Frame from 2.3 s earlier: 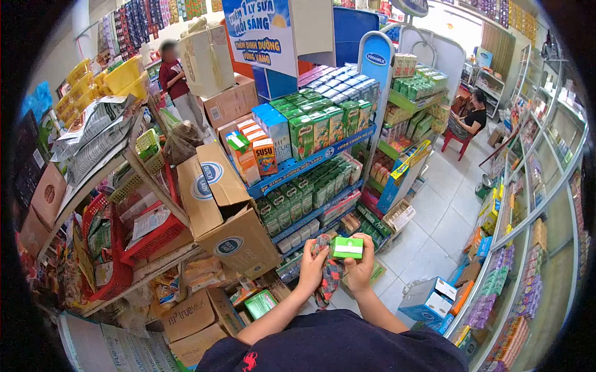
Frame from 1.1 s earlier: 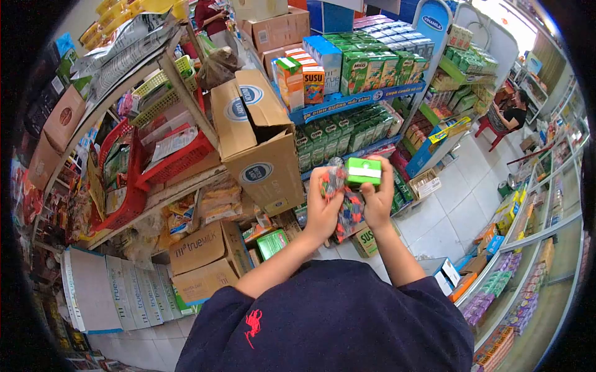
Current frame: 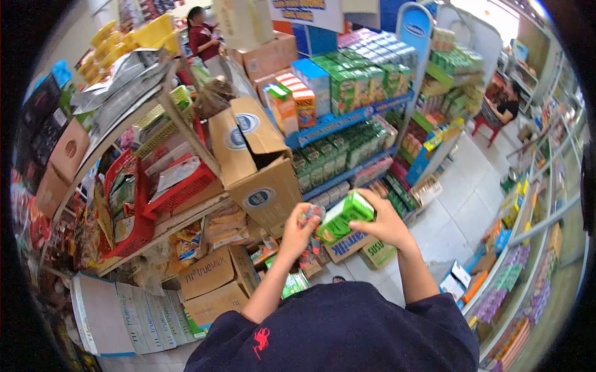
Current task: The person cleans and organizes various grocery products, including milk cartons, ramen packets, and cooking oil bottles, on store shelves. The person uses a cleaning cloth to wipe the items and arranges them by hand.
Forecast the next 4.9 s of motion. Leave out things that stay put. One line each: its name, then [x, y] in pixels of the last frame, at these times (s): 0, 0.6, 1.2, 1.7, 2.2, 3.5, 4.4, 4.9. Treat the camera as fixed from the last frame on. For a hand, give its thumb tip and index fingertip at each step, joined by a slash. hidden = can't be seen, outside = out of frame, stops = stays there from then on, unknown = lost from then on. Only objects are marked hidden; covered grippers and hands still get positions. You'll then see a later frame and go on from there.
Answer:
light green soy milk carton: [346, 217] [328, 221] [316, 177] [320, 100] stops
multicolored checkered cleaning cloth: [312, 232] [319, 249] [298, 214] [257, 258] [265, 267] [398, 220] [375, 214] [342, 254]
orange SUSU milk carton: [305, 109] [305, 109] [305, 109] [305, 109] [305, 109] [306, 110] [339, 160] [307, 228]
left hand: [320, 217]/[315, 212] [309, 211]/[320, 211] [302, 197]/[281, 193] [260, 249]/[245, 250] [265, 258]/[249, 256] [310, 101]/[309, 85] [343, 162]/[330, 134] [322, 234]/[301, 215]
right hand: [353, 225]/[354, 194] [356, 221]/[330, 213] [325, 176]/[311, 144] [324, 95]/[301, 75] [331, 91]/[309, 75] [398, 212]/[406, 193] [379, 190]/[360, 183] [326, 239]/[319, 234]

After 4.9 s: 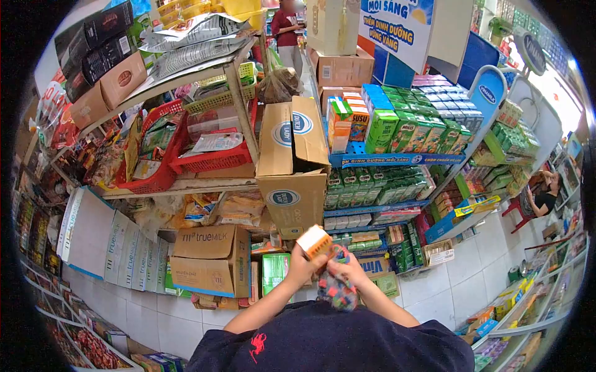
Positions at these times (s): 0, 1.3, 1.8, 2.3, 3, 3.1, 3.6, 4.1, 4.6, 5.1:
multicolored checkered cleaning cloth: [337, 282] [352, 232] [348, 245] [334, 245] [352, 237] [338, 245] [365, 244] [369, 246] [336, 235] [333, 235]
orange SUSU milk carton: [316, 245] [334, 236] [332, 238] [334, 224] [335, 223] [327, 215] [334, 245] [334, 248] [314, 206] [318, 212]
left hand: [327, 257]/[316, 231] [322, 215]/[342, 211] [325, 218]/[340, 216] [320, 205]/[339, 201] [329, 206]/[337, 206] [317, 197]/[330, 196] [333, 222]/[347, 226] [337, 226]/[346, 228] [297, 190]/[317, 188] [300, 195]/[322, 195]
right hand: [329, 263]/[325, 254] [351, 233]/[352, 213] [343, 238]/[339, 225] [339, 255]/[329, 246] [351, 223]/[358, 206] [337, 239]/[346, 218] [357, 233]/[355, 217] [357, 241]/[351, 225] [333, 236]/[333, 219] [333, 232]/[336, 213]

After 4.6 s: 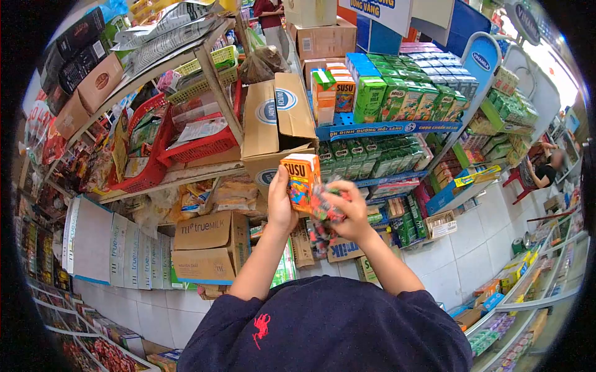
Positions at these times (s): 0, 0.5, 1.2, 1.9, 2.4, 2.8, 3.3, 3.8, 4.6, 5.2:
multicolored checkered cleaning cloth: [327, 212] [323, 213] [316, 214] [310, 228] [321, 215] [304, 226] [329, 218] [308, 230] [325, 224] [327, 226]
orange SUSU milk carton: [301, 183] [306, 189] [305, 185] [300, 186] [305, 196] [296, 191] [312, 199] [284, 202] [290, 200] [298, 203]
left hand: [280, 167]/[302, 164] [284, 172]/[308, 170] [283, 170]/[309, 171] [279, 169]/[304, 173] [285, 176]/[310, 180] [274, 175]/[299, 177] [306, 199]/[303, 166] [284, 191]/[275, 167] [278, 196]/[280, 164] [291, 185]/[296, 170]
right hand: [324, 214]/[322, 195] [324, 209]/[323, 188] [317, 212]/[310, 195] [314, 224]/[303, 210] [319, 210]/[314, 190] [307, 223]/[294, 209] [324, 202]/[331, 181] [300, 210]/[303, 192] [318, 197]/[318, 187] [316, 224]/[319, 198]

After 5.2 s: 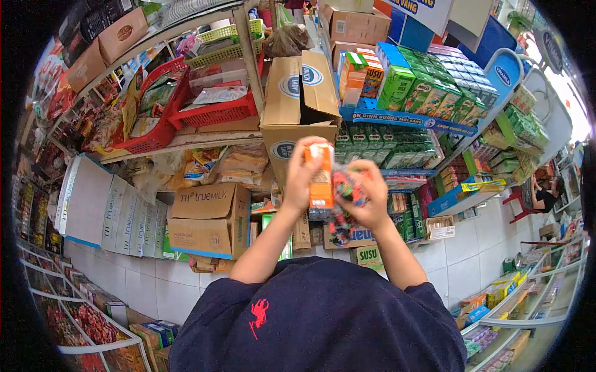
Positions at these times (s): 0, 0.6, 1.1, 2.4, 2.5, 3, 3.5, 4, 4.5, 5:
multicolored checkered cleaning cloth: [346, 202] [339, 225] [336, 224] [397, 229] [398, 232] [391, 234] [388, 191] [248, 220] [247, 226] [286, 222]
orange SUSU milk carton: [319, 175] [308, 158] [327, 161] [393, 68] [390, 76] [372, 87] stops
green Milo milk carton: [418, 95] [418, 95] [418, 95] [418, 95] [418, 95] [418, 95] [418, 95] [418, 95] [420, 91] [452, 94]
left hand: [317, 154]/[322, 141] [286, 136]/[304, 127] [331, 171]/[312, 137] [413, 71]/[397, 49] [410, 71]/[395, 51] [374, 88]/[372, 66] [397, 204]/[407, 157] [253, 212]/[240, 191] [245, 215]/[227, 201] [283, 207]/[285, 199]
right hand: [335, 199]/[343, 172] [334, 222]/[330, 204] [343, 186]/[336, 175] [399, 221]/[401, 205] [402, 226]/[404, 212] [394, 225]/[396, 213] [406, 185]/[402, 167] [411, 90]/[415, 74] [416, 95]/[429, 73] [459, 97]/[479, 91]

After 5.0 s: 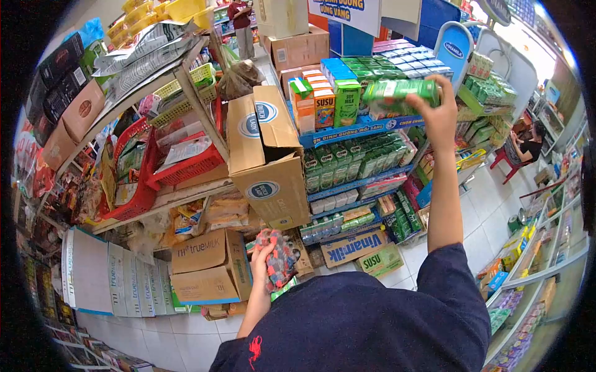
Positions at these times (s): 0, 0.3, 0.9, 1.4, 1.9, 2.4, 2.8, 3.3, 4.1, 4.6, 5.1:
multicolored checkered cleaning cloth: [277, 258] [309, 242] [319, 221] [335, 225] [336, 201] [320, 228] [322, 233] [365, 213] [358, 229] [368, 222] [337, 224]
green Milo milk carton: [400, 94] [337, 206] [342, 217] [352, 217] [361, 214] [343, 222] [349, 223] [351, 201] [373, 218] [374, 213] [364, 220]
left hand: [270, 245]/[270, 237] [301, 210]/[313, 198] [325, 216]/[312, 197] [339, 213]/[340, 197] [344, 205]/[350, 191] [317, 196]/[325, 194] [324, 197]/[328, 197] [369, 222]/[365, 203] [363, 218]/[354, 204] [374, 223]/[366, 210] [324, 185]/[331, 187]
right hand: [407, 96]/[426, 81] [338, 220]/[356, 187] [342, 227]/[350, 203] [349, 227]/[356, 205] [353, 223]/[367, 203] [339, 242]/[355, 217] [343, 245]/[354, 215] [380, 202]/[367, 188] [387, 213]/[374, 204] [382, 220]/[373, 206] [386, 238]/[374, 215]

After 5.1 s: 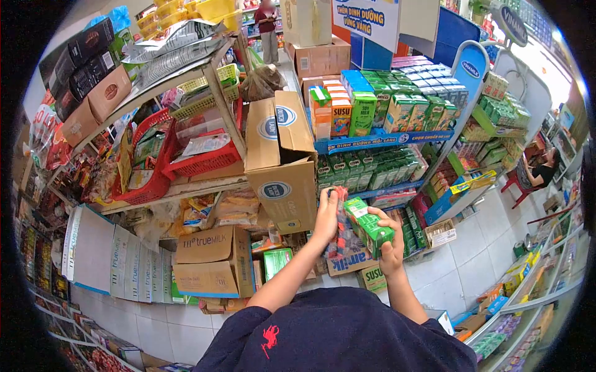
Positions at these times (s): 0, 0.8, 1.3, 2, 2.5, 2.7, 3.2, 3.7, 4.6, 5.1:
multicolored checkered cleaning cloth: [343, 228] [328, 242] [339, 234] [368, 214] [330, 233] [338, 222] [350, 221] [361, 213] [339, 249] [290, 257]
green Milo milk carton: [369, 226] [366, 229] [361, 224] [367, 224] [365, 211] [359, 221] [369, 212] [364, 214] [364, 211] [393, 98]
left hand: [333, 190]/[340, 193] [337, 210]/[348, 209] [338, 205]/[341, 209] [367, 218]/[364, 207] [328, 197]/[333, 202] [341, 203]/[339, 198] [358, 224]/[349, 220] [367, 215]/[360, 208] [349, 242]/[342, 211] [285, 234]/[276, 226]
right hand: [387, 244]/[378, 222] [369, 243]/[371, 218] [353, 231]/[365, 213] [359, 231]/[364, 214] [361, 212]/[372, 204] [354, 207]/[364, 203] [377, 191]/[377, 193] [383, 191]/[370, 185] [374, 210]/[374, 187] [386, 96]/[397, 81]

